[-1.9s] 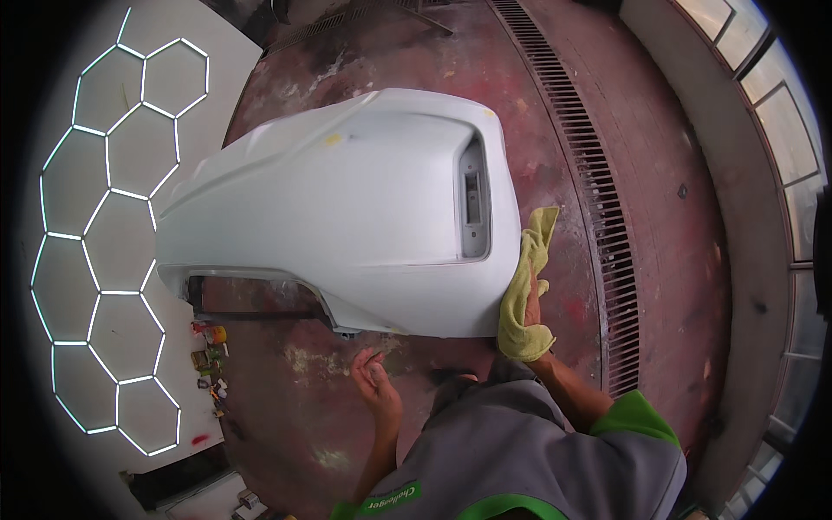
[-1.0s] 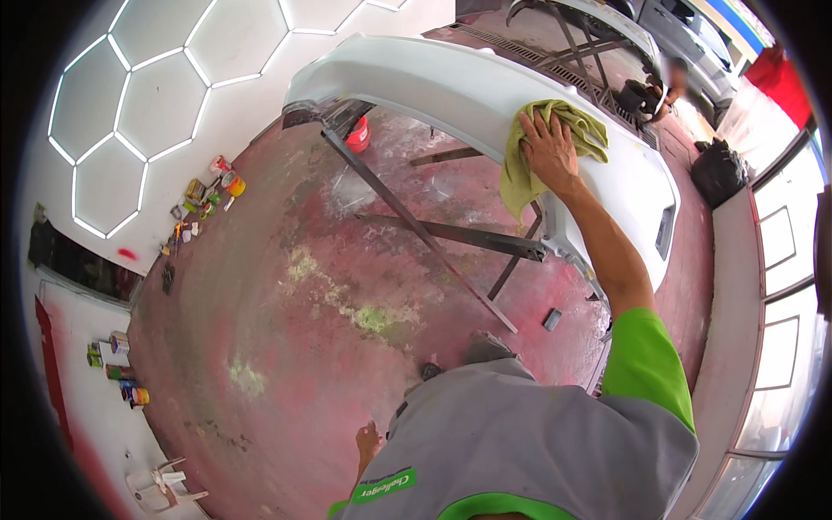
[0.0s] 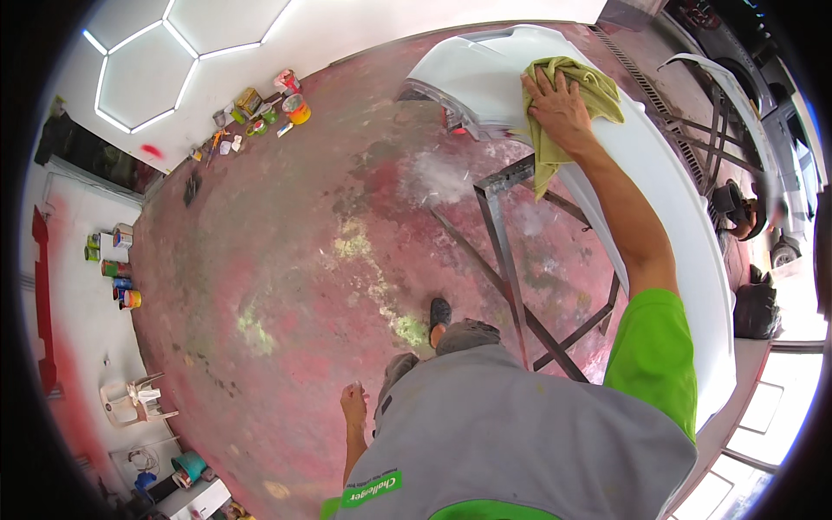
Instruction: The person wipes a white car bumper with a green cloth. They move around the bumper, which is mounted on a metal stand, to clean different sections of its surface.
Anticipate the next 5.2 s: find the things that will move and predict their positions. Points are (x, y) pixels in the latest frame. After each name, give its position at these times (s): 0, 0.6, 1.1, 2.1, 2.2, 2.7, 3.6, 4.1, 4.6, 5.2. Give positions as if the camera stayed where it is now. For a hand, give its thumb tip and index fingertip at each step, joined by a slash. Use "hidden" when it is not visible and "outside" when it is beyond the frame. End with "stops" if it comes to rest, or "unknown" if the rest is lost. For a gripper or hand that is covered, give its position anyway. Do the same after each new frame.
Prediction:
green cloth: (567, 110) (481, 81) (446, 87) (328, 117) (336, 107) (452, 54) (474, 158) (479, 131) (422, 58) (461, 53)
left hand: (356, 382)/(360, 385) (339, 346)/(344, 352) (260, 241)/(264, 248) (326, 125)/(335, 113) (332, 119)/(347, 109) (445, 75)/(465, 44) (422, 116)/(428, 130) (411, 82)/(408, 103) (405, 59)/(422, 83) (481, 56)/(481, 46)
right hand: (533, 107)/(526, 74) (449, 85)/(447, 64) (420, 98)/(420, 92) (338, 95)/(336, 106) (348, 85)/(351, 98) (410, 175)/(403, 180) (487, 165)/(486, 157) (476, 118)/(487, 145) (419, 47)/(415, 68) (607, 100)/(640, 138)

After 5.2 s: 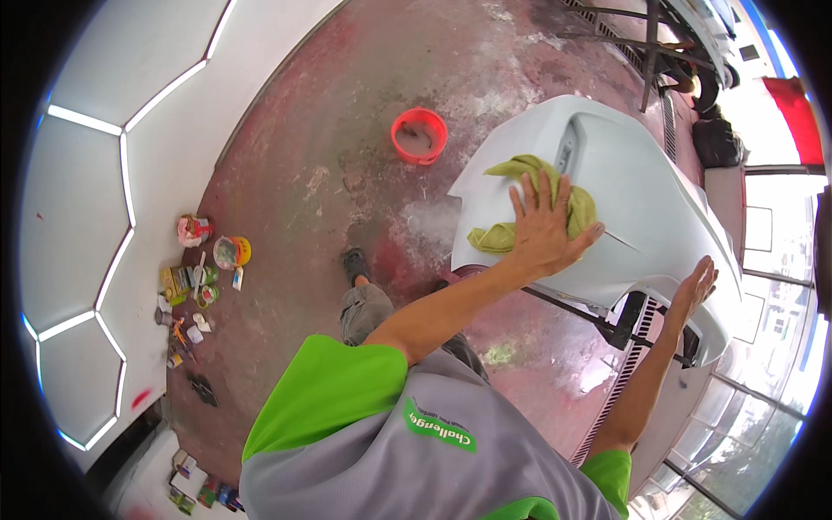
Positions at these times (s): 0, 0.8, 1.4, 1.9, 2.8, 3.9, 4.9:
green cloth: (539, 201) (479, 208) (488, 186) (553, 128) (626, 165) hidden hidden
left hand: (592, 229)/(558, 177) (478, 184)/(478, 193) (502, 180)/(498, 178) (575, 161)/(568, 138) (662, 164)/(660, 136) unknown
right hand: (705, 259)/(711, 260) (726, 260)/(730, 270) (715, 268)/(720, 275) (701, 240)/(711, 254) (697, 244)/(708, 257) (706, 301)/(717, 298) (700, 272)/(707, 280)

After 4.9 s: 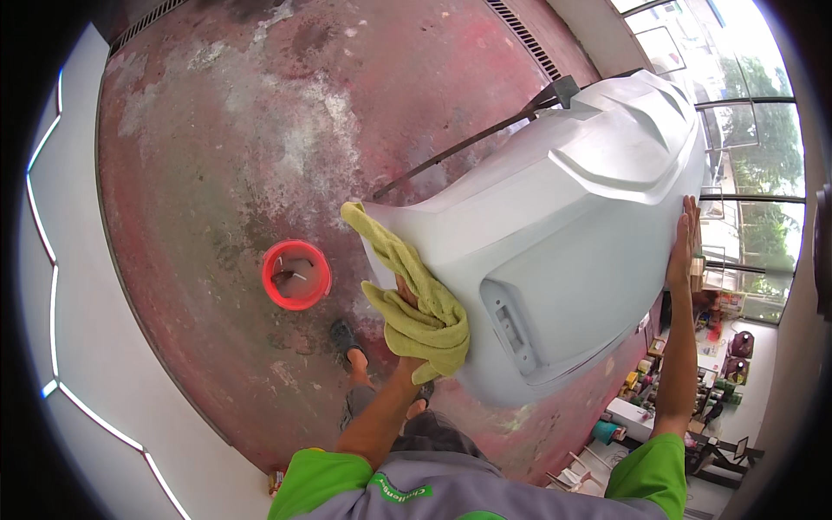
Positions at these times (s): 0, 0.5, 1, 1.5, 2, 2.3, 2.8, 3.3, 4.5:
green cloth: hidden (572, 194) (653, 276) (480, 366) (99, 439) (116, 372) (316, 209) (607, 184) (664, 138)
right hand: (684, 217)/(687, 197) (665, 199)/(671, 183) (689, 307)/(673, 269) (580, 370)/(537, 359) (191, 296)/(194, 298) (125, 339)/(114, 341) (352, 207)/(340, 161) (569, 153)/(625, 202) (676, 122)/(688, 147)

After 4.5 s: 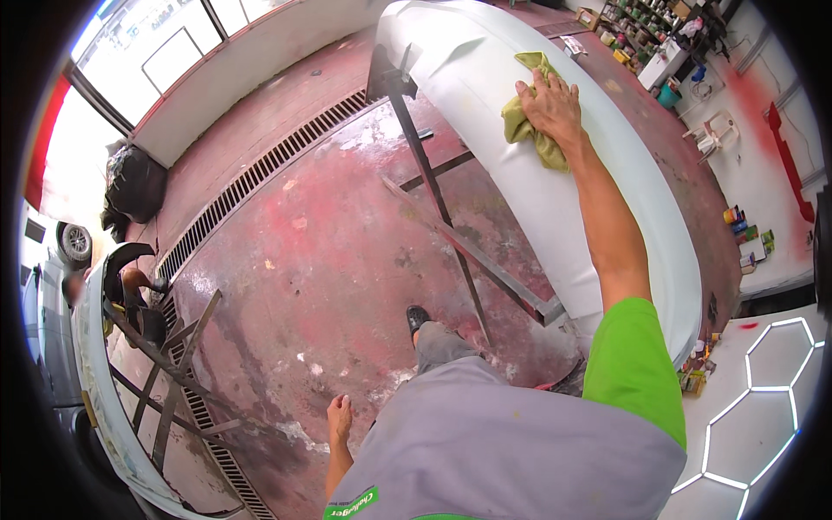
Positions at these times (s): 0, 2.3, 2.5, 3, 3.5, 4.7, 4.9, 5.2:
green cloth: (536, 114) (461, 287) (462, 281) (434, 246) (453, 235) (471, 116) (461, 95) (454, 69)
white car bumper: (553, 162) (530, 139) (523, 146) (507, 121) (539, 125) (568, 99) (559, 91) (535, 83)
dark metal stand: (449, 227) (451, 254) (440, 235) (417, 157) (453, 145) (499, 88) (492, 78) (483, 69)
left hand: (346, 395)/(346, 395) (379, 61)/(395, 84) (390, 75)/(394, 61) (422, 40)/(429, 56) (485, 29)/(478, 53) (555, 13)/(559, 31) (563, 13)/(565, 32) (561, 18)/(563, 30)
right hand: (518, 87)/(539, 70) (502, 297)/(499, 306) (495, 294)/(491, 302) (461, 262)/(459, 265) (472, 248)/(469, 254) (471, 124)/(458, 135) (457, 100)/(445, 110) (448, 73)/(435, 83)

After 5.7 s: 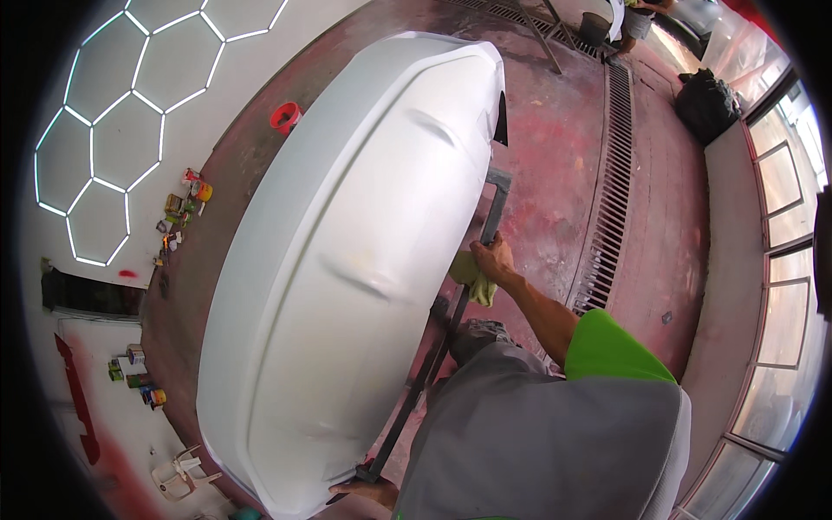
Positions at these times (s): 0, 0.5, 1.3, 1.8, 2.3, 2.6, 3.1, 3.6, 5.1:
green cloth: (472, 276) (498, 310) (569, 318) (570, 137) (547, 137) (554, 175) (544, 310) (545, 315) (621, 355)
white car bumper: (348, 266) (375, 278) (380, 256) (380, 256) (380, 256) (380, 256) (380, 256) (410, 324) (491, 357)
dark metal stand: (439, 344) (458, 363) (468, 355) (468, 355) (468, 355) (468, 355) (468, 355) (482, 369) (564, 399)
left hand: (328, 470)/(330, 465) (334, 480)/(336, 471) (335, 476)/(339, 467) (365, 430)/(370, 428) (483, 436)/(494, 437) (493, 436)/(500, 432) (383, 496)/(388, 480) (389, 492)/(395, 467) outside/(479, 515)
right hand: (474, 244)/(489, 239) (507, 279)/(518, 274) (584, 291)/(571, 295) (584, 133)/(583, 125) (547, 133)/(549, 129) (560, 159)/(550, 164) (525, 298)/(517, 281) (533, 288)/(531, 289) (616, 335)/(608, 332)

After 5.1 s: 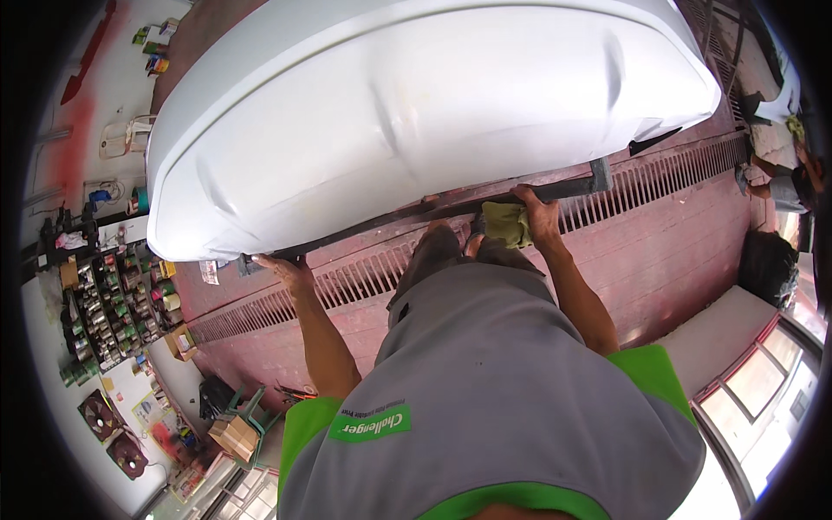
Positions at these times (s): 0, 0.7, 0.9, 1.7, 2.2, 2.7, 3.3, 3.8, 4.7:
green cloth: (506, 224) (525, 203) (490, 246) (276, 192) (305, 239) (249, 339) (202, 295) (293, 239) (186, 229)
white car bumper: (403, 110) (352, 60) stops
dark metal stand: (422, 214) (366, 221) stops
left hand: (251, 263)/(260, 247) (319, 299)/(329, 290) (365, 362)/(379, 368) (300, 344)/(307, 342) (262, 332)/(266, 336) (219, 289)/(235, 281) (181, 285)/(213, 278) (187, 276)/(195, 253) (226, 303)/(228, 295)
right hand: (518, 192)/(517, 190) (535, 171)/(525, 175) (491, 209)/(482, 214) (311, 233)/(283, 223) (297, 232)/(293, 218) (257, 351)/(257, 344) (203, 330)/(225, 303) (264, 240)/(317, 228) (187, 253)/(181, 232)

